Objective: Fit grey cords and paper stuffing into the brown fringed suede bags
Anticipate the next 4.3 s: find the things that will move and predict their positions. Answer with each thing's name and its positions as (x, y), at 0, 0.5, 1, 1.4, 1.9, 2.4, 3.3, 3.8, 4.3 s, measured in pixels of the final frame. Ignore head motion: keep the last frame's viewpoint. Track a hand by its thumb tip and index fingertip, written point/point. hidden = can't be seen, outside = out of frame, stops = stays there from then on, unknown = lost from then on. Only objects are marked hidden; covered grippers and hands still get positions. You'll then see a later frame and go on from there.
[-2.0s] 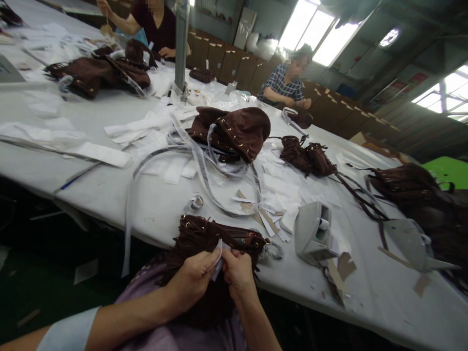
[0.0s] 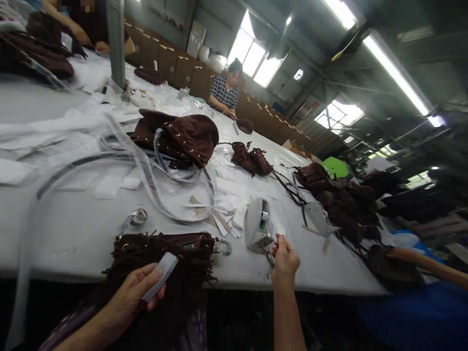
left hand: (164, 269)/(162, 285) (165, 271)/(163, 286) (166, 269)/(164, 283) (167, 271)/(165, 282) (164, 278)/(169, 277) (159, 263)/(163, 268) (156, 283)/(154, 285) (159, 283)/(158, 282) (160, 283)/(157, 281)

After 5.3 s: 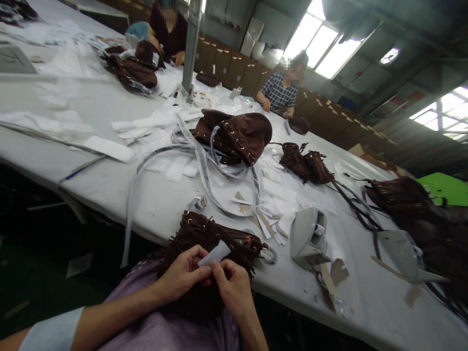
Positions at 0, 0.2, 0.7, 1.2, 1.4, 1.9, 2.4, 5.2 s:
brown fringed suede bag: (208, 261) (208, 262) (209, 261) (206, 260) (204, 260) (204, 265) (206, 269) (114, 90)
brown fringed suede bag: (243, 137) (243, 137) (243, 137) (243, 137) (243, 137) (243, 137) (243, 137) (255, 133)
white paper wrap: (214, 255) (215, 256) (215, 252) (215, 256) (218, 256) (221, 262) (217, 282) hidden
left hand: (213, 267)/(209, 263) (213, 260)/(209, 262) (212, 249)/(206, 259) (216, 259)/(210, 262) (213, 253)/(212, 251) (215, 258)/(214, 252) (212, 196)/(213, 197) (248, 122)/(243, 125)
right hand: (214, 260)/(215, 278) (212, 260)/(214, 279) (223, 264)/(224, 281) (215, 266)/(207, 276) (219, 264)/(212, 277) (252, 269)/(242, 275) (267, 237)/(276, 224) unknown

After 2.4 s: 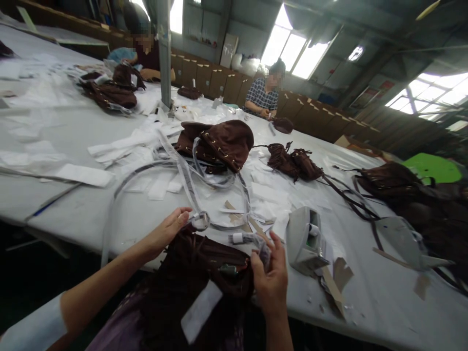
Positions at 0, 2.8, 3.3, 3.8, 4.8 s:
brown fringed suede bag: (205, 288) (87, 114) stops
brown fringed suede bag: (225, 144) (235, 137) (275, 89) hidden (212, 338)
grey wrapped strap cord: (223, 227) (223, 227) (244, 216) (227, 330) (204, 224)
left hand: (189, 212)/(195, 211) (225, 129)/(221, 133) (270, 19)/(271, 23) unknown

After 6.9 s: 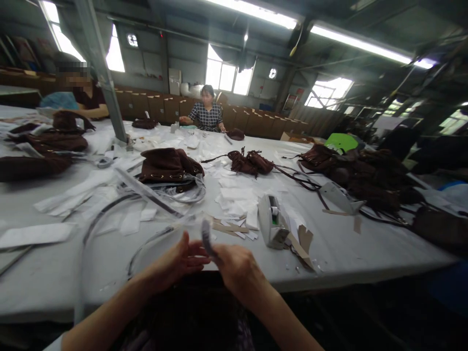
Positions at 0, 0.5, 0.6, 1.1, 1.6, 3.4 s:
brown fringed suede bag: (196, 312) (188, 305) (188, 309) (197, 309) (196, 319) (168, 279)
grey wrapped strap cord: (207, 237) (157, 215) (152, 229) (163, 241) (167, 244) (141, 193)
left hand: (195, 234)/(210, 250) (121, 178)/(139, 201) (126, 200)/(135, 220) (177, 249)/(186, 251) (212, 264)/(207, 278) (11, 130)/(62, 131)
right hand: (214, 259)/(212, 256) (216, 272)/(211, 265) (217, 277)/(213, 263) (219, 273)/(216, 267) (225, 292)/(233, 264) (202, 228)/(205, 229)

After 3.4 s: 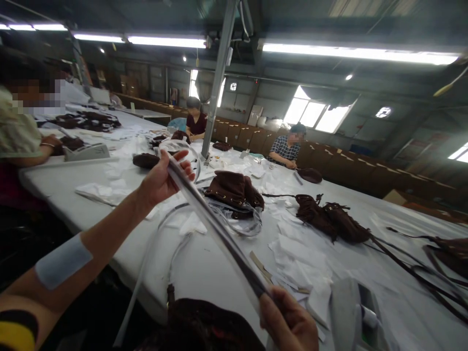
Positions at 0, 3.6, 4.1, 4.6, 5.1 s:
grey wrapped strap cord: (205, 210) (183, 189) (180, 183) (204, 203) (205, 215)
left hand: (164, 149)/(184, 153) (169, 170)/(176, 183) (178, 209)/(190, 193) (186, 186)/(177, 202) (184, 195)/(184, 209)

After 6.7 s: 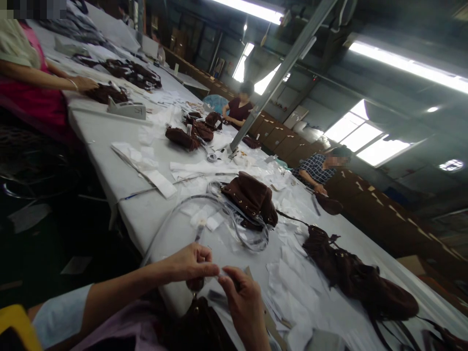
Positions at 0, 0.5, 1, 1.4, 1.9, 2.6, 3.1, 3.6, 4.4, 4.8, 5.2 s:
grey wrapped strap cord: (218, 274) (214, 266) (238, 259) (260, 261) (276, 264) (303, 268) (305, 284) (301, 275) (292, 300) (282, 288) (296, 297)
left hand: (220, 269)/(208, 271) (216, 250)/(208, 255) (254, 231)/(245, 236) (286, 255)/(269, 250) (309, 284)/(300, 267) (340, 221)/(322, 237) (373, 270)/(331, 260) (342, 240)/(306, 238) (330, 319)/(314, 289) (312, 304)/(303, 282) (329, 289)/(310, 274)
right hand: (220, 273)/(218, 271) (214, 272)/(212, 273) (229, 262)/(233, 263) (244, 264)/(247, 264) unknown

